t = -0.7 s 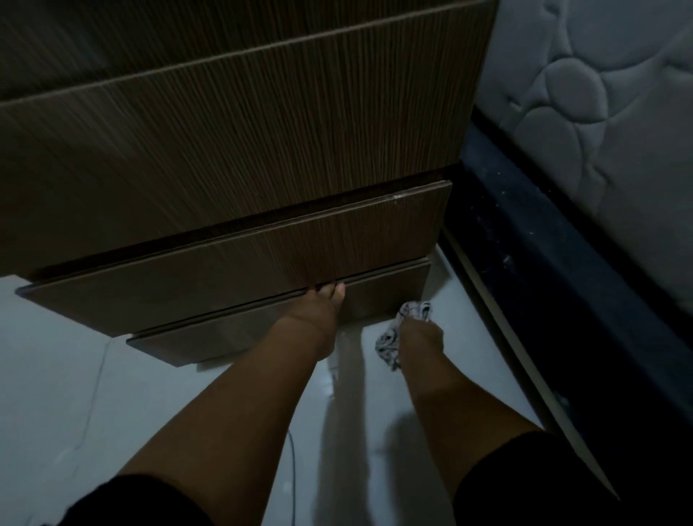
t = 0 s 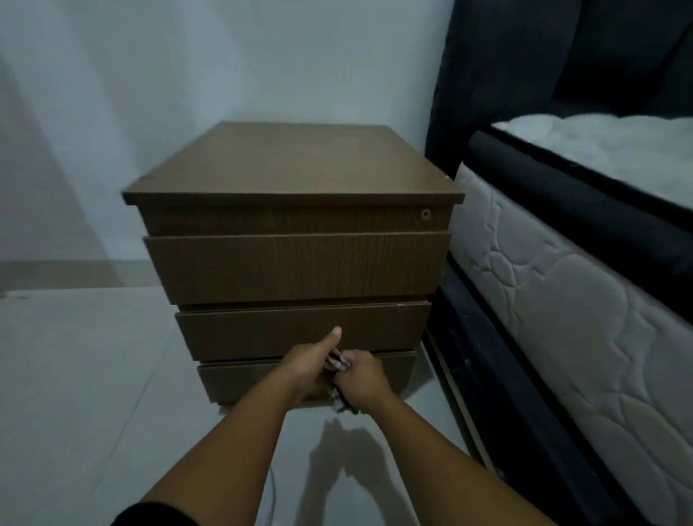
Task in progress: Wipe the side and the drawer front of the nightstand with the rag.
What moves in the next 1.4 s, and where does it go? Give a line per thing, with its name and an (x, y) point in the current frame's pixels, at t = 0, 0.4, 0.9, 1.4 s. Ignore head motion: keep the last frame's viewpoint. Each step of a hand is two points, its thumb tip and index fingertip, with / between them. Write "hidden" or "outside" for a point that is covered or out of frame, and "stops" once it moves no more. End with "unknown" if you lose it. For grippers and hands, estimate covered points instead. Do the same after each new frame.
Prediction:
checkered rag: (339, 377) (295, 317) (190, 146) (193, 154)
left hand: (343, 331)/(341, 357) (270, 304)/(284, 301) (150, 124)/(153, 131) (166, 162)/(180, 161)
right hand: (339, 373)/(333, 379) (302, 305)/(297, 307) (215, 157)/(211, 130) (213, 164)/(212, 154)

